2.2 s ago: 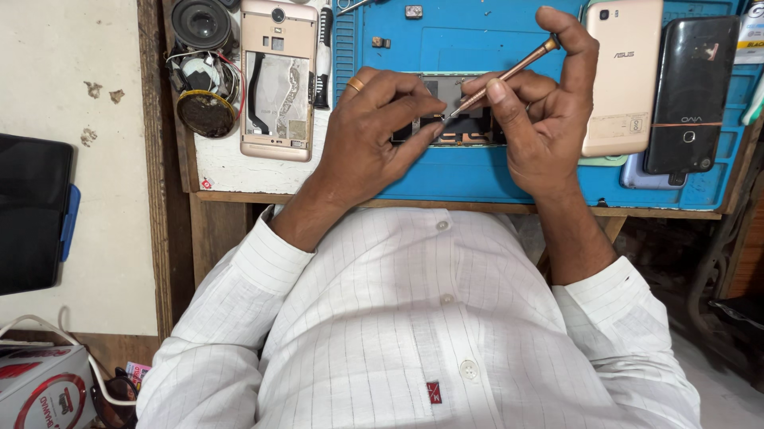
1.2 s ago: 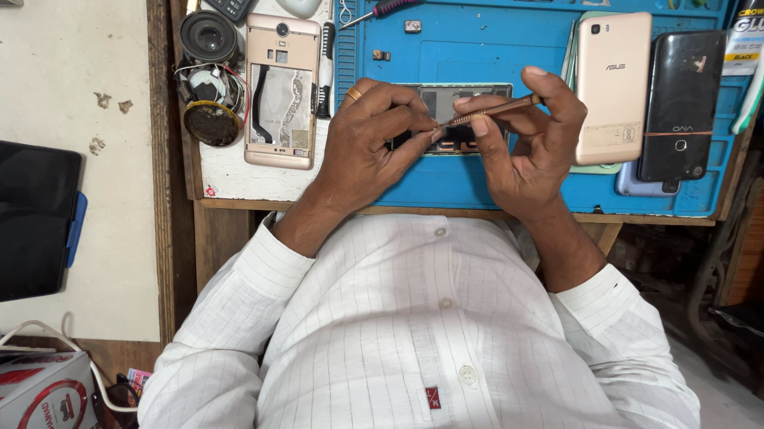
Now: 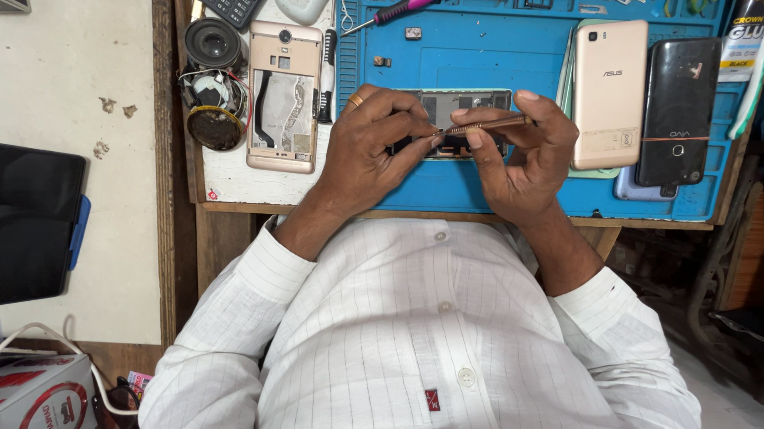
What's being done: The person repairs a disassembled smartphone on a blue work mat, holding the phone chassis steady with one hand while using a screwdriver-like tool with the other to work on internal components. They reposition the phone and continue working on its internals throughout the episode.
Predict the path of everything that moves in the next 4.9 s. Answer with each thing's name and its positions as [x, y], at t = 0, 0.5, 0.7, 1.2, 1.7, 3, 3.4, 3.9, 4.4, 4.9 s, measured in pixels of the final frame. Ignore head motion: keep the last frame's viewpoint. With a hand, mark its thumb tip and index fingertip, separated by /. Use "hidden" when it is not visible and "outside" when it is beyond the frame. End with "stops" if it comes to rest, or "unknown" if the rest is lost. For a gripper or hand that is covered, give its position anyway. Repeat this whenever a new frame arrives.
copper precision screwdriver: [487, 125] [480, 132] [480, 130] [484, 123] [567, 82] [549, 86] [547, 83] [546, 74] [541, 73] [539, 75]
left hand: [439, 147]/[432, 138] [438, 147]/[431, 138] [439, 146]/[431, 137] [440, 146]/[433, 133] [432, 144]/[427, 119] [422, 141]/[432, 115] [421, 142]/[431, 116] [420, 139]/[430, 113] [420, 132]/[427, 108] [422, 130]/[429, 105]
right hand: [472, 132]/[519, 101] [459, 135]/[504, 101] [459, 135]/[507, 100] [465, 129]/[530, 82] [544, 86]/[617, 33] [532, 95]/[586, 51] [528, 94]/[572, 48] [526, 81]/[561, 32] [522, 88]/[548, 42] [522, 93]/[558, 50]

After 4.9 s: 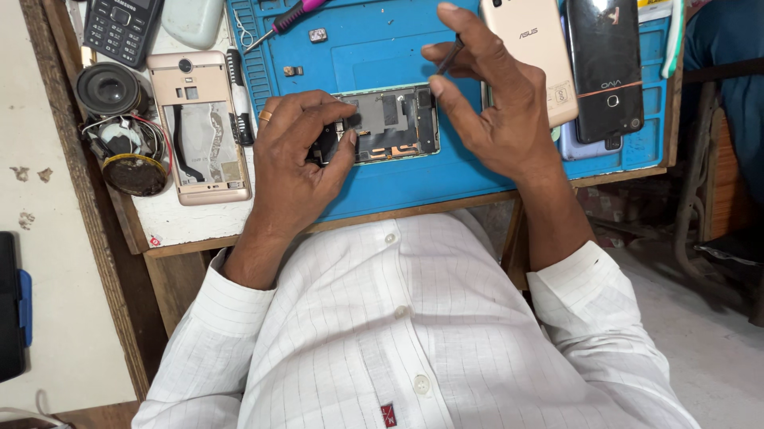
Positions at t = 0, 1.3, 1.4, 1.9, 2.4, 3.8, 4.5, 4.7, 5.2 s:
copper precision screwdriver: [448, 61] [460, 54] [461, 53] [460, 59] [461, 53] [469, 34] [466, 44] [465, 40] [464, 35]
left hand: [350, 136]/[350, 110] [244, 95]/[225, 52] [250, 87]/[222, 44] [363, 176]/[339, 85] [340, 183]/[312, 67] [324, 187]/[300, 63] stops
right hand: [439, 80]/[456, 33] [453, 66]/[469, 17] [447, 58]/[467, 13] [447, 65]/[462, 27] [448, 59]/[465, 22] [443, 47]/outside [448, 58]/[469, 8] [440, 48]/[462, 4] [437, 42]/outside

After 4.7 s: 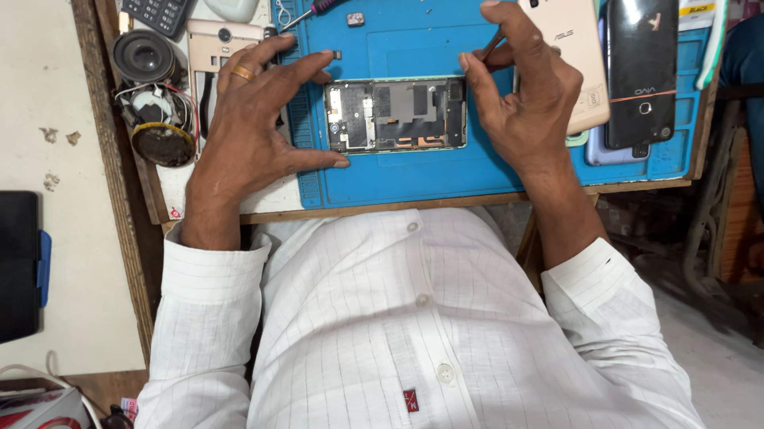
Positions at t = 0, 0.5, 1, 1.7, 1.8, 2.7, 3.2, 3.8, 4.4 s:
copper precision screwdriver: [489, 48] [489, 43] [544, 42] [552, 48] [552, 48] [466, 58] [492, 47] [478, 61] [472, 64]
left hand: [343, 177]/[330, 59] [340, 178]/[328, 59] [343, 177]/[332, 58] [344, 176]/[333, 74] [342, 176]/[331, 74] [349, 172]/[336, 61] [357, 161]/[337, 68] [427, 119]/[411, 98] [421, 113]/[410, 105]
right hand: [463, 53]/[490, 14] [461, 48]/[491, 3] [522, 42]/[599, 2] [529, 51]/[623, 1] [529, 51]/[624, 1] [466, 63]/[487, 20] [489, 54]/[529, 6] [482, 65]/[518, 12] [475, 65]/[510, 15]

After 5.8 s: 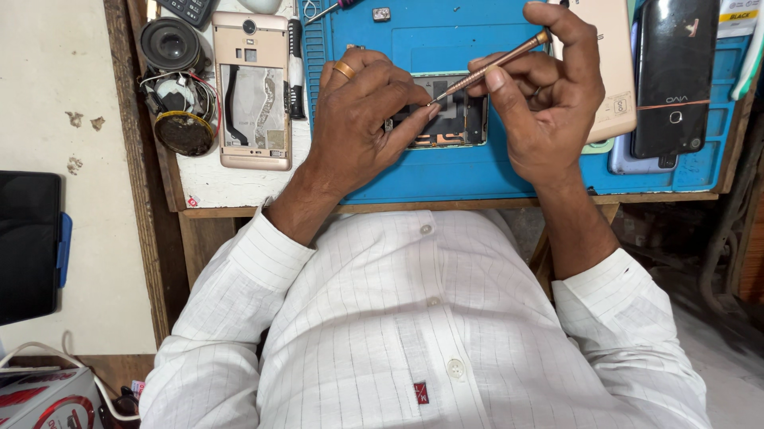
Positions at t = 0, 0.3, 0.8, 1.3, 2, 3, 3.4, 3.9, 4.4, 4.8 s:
copper precision screwdriver: [491, 68] [487, 81] [473, 95] [472, 92] [546, 51] [501, 56] [488, 53] [486, 46] stops
left hand: [436, 113]/[425, 104] [432, 115]/[418, 110] [431, 115]/[415, 113] [430, 113]/[414, 108] [419, 135]/[404, 90] [415, 142]/[397, 86] [413, 141]/[396, 84] [410, 141]/[393, 86] [410, 140]/[392, 86] [418, 177]/[399, 93]
right hand: [493, 69]/[534, 17] [490, 83]/[535, 32] [475, 95]/[507, 55] [463, 98]/[506, 47] [531, 57]/[595, 6] [494, 61]/[526, 17] [476, 61]/[492, 18] [471, 61]/[499, 7] [456, 64]/[484, 9] [470, 69]/[491, 26]

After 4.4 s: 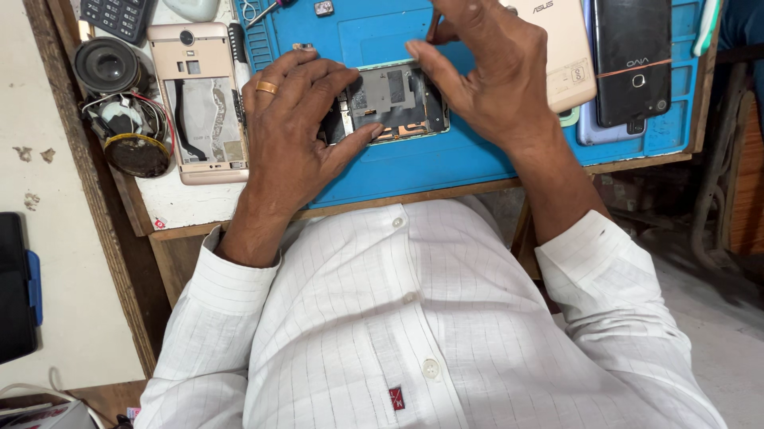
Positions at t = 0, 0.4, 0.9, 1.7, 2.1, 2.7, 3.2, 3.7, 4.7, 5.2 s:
copper precision screwdriver: [432, 29] [436, 29] [444, 28] [437, 22] [440, 19] [438, 17] [424, 28] [486, 110] [499, 78] [527, 94]
left hand: [379, 133]/[353, 80] [391, 170]/[360, 86] [386, 159]/[359, 80] [387, 161]/[359, 74] [389, 157]/[361, 71] [390, 157]/[361, 72] [388, 157]/[360, 73] [388, 157]/[358, 68] [386, 152]/[354, 57] [383, 159]/[355, 64]
right hand: [413, 49]/outside [427, 54]/[439, 6] [436, 48]/outside [418, 41]/outside [411, 41]/outside [418, 34]/outside [401, 32]/outside [466, 119]/[479, 62] [473, 95]/[495, 37] [505, 95]/[545, 38]

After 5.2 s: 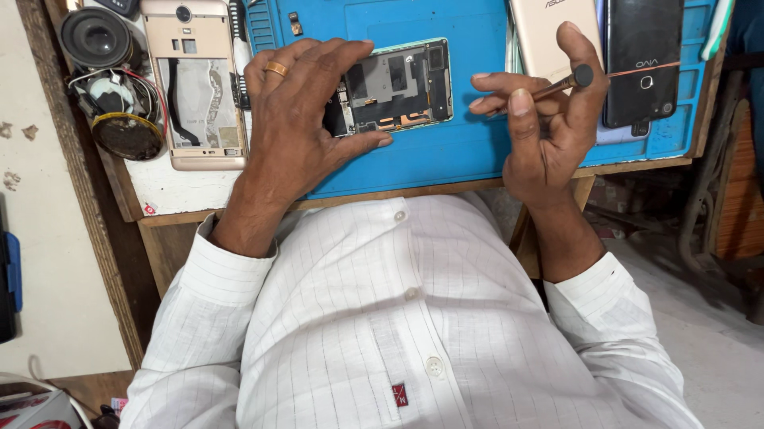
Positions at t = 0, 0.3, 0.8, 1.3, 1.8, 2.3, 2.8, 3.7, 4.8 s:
copper precision screwdriver: [543, 93] [548, 91] [556, 83] [556, 79] [554, 78] [556, 72] [563, 52] [548, 58] [451, 7]
left hand: [390, 153]/[366, 53] [387, 154]/[365, 55] [387, 151]/[365, 54] [387, 151]/[362, 53] [386, 149]/[360, 51] [378, 138]/[328, 17] unknown
right hand: [520, 92]/[566, 35] [525, 91]/[584, 37] [532, 85]/[632, 38] [530, 84]/[621, 35] [528, 81]/[616, 32] [538, 79]/[617, 33] [552, 66]/[636, 9] [538, 56]/[608, 1] [442, 7]/outside

